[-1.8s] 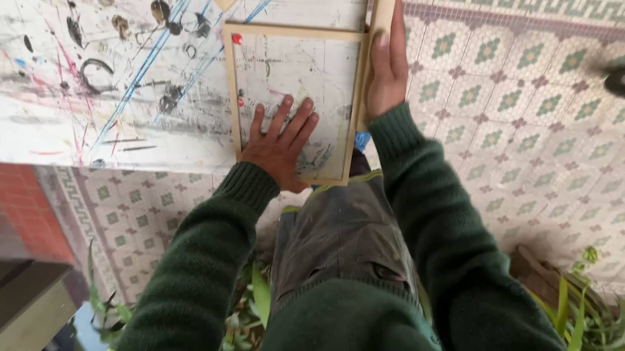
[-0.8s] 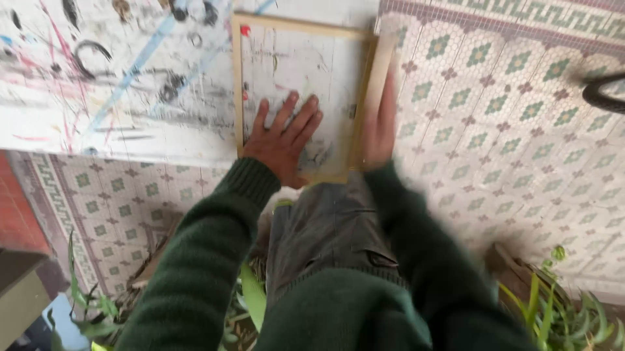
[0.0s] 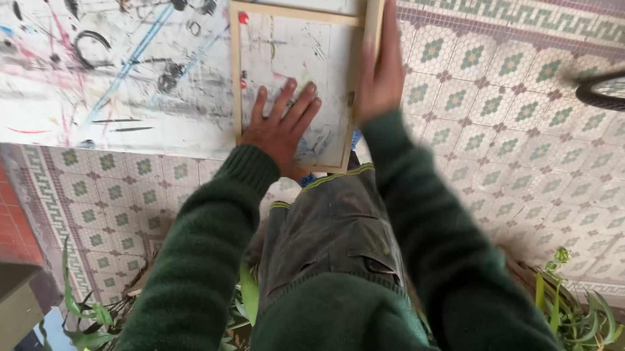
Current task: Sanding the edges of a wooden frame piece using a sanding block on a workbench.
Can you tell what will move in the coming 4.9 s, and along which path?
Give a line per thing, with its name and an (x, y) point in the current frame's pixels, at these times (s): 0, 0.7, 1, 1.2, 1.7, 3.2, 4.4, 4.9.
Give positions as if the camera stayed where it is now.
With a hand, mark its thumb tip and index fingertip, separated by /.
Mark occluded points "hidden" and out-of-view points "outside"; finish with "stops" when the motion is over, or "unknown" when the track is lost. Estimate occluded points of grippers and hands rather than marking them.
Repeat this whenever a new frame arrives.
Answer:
wooden sanding block: (370, 44) (362, 148) (373, 61) (354, 164) (353, 165) (367, 53) (343, 167) (349, 159)
left hand: (307, 177)/(316, 98) (304, 170)/(316, 90) (303, 178)/(316, 95) (301, 171)/(316, 88) (300, 169)/(314, 84) (300, 176)/(312, 96) (297, 180)/(306, 93) (299, 177)/(309, 98)
right hand: (369, 66)/(387, 31) (358, 151)/(367, 126) (363, 92)/(372, 61) (351, 160)/(358, 135) (345, 162)/(351, 135) (356, 93)/(370, 62) (342, 153)/(354, 130) (348, 154)/(358, 131)

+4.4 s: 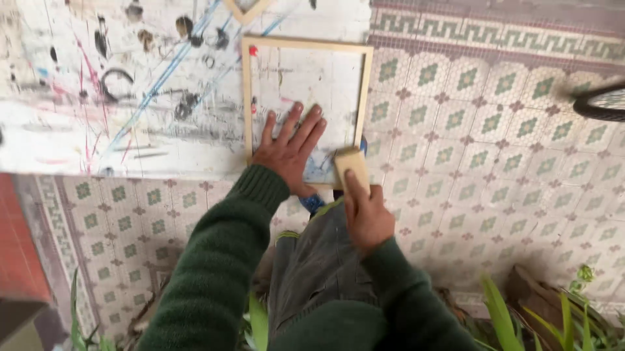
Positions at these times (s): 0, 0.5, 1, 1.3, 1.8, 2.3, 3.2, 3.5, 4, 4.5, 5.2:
wooden sanding block: (355, 185) (361, 178) (370, 147) (362, 179) (359, 191) (360, 186) (358, 200) (392, 64) (388, 70) (390, 75) (367, 176)
left hand: (312, 198)/(321, 117) (314, 196)/(324, 121) (317, 200)/(327, 125) (317, 190)/(324, 115) (314, 190)/(322, 117) (312, 189)/(321, 118) (313, 195)/(319, 118) (318, 191)/(326, 122) (320, 201)/(325, 125) (324, 202)/(324, 125) (329, 192)/(326, 116)
right hand: (354, 172)/(365, 150) (359, 173)/(368, 151) (363, 168)/(371, 141) (361, 175)/(372, 154) (351, 195)/(356, 172) (351, 186)/(358, 160) (349, 198)/(364, 171) (374, 92)/(394, 58) (377, 86)/(394, 58) (392, 81)/(400, 56) (377, 154)/(374, 135)

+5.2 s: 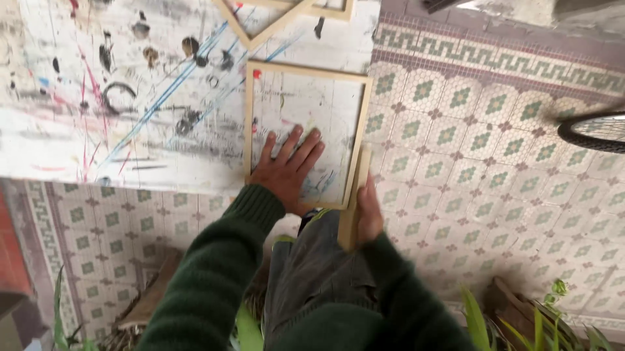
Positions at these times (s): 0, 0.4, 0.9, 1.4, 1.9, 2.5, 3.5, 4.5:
wooden sanding block: (356, 198) (354, 199) (352, 206) (353, 206) (350, 200) (363, 118) (380, 114) (373, 77)
right hand: (366, 177)/(364, 158) (362, 173)/(376, 148) (358, 182)/(370, 156) (350, 194)/(364, 170) (344, 195)/(357, 169) (356, 139)/(369, 111) (388, 117)/(387, 94) (372, 95)/(383, 61)

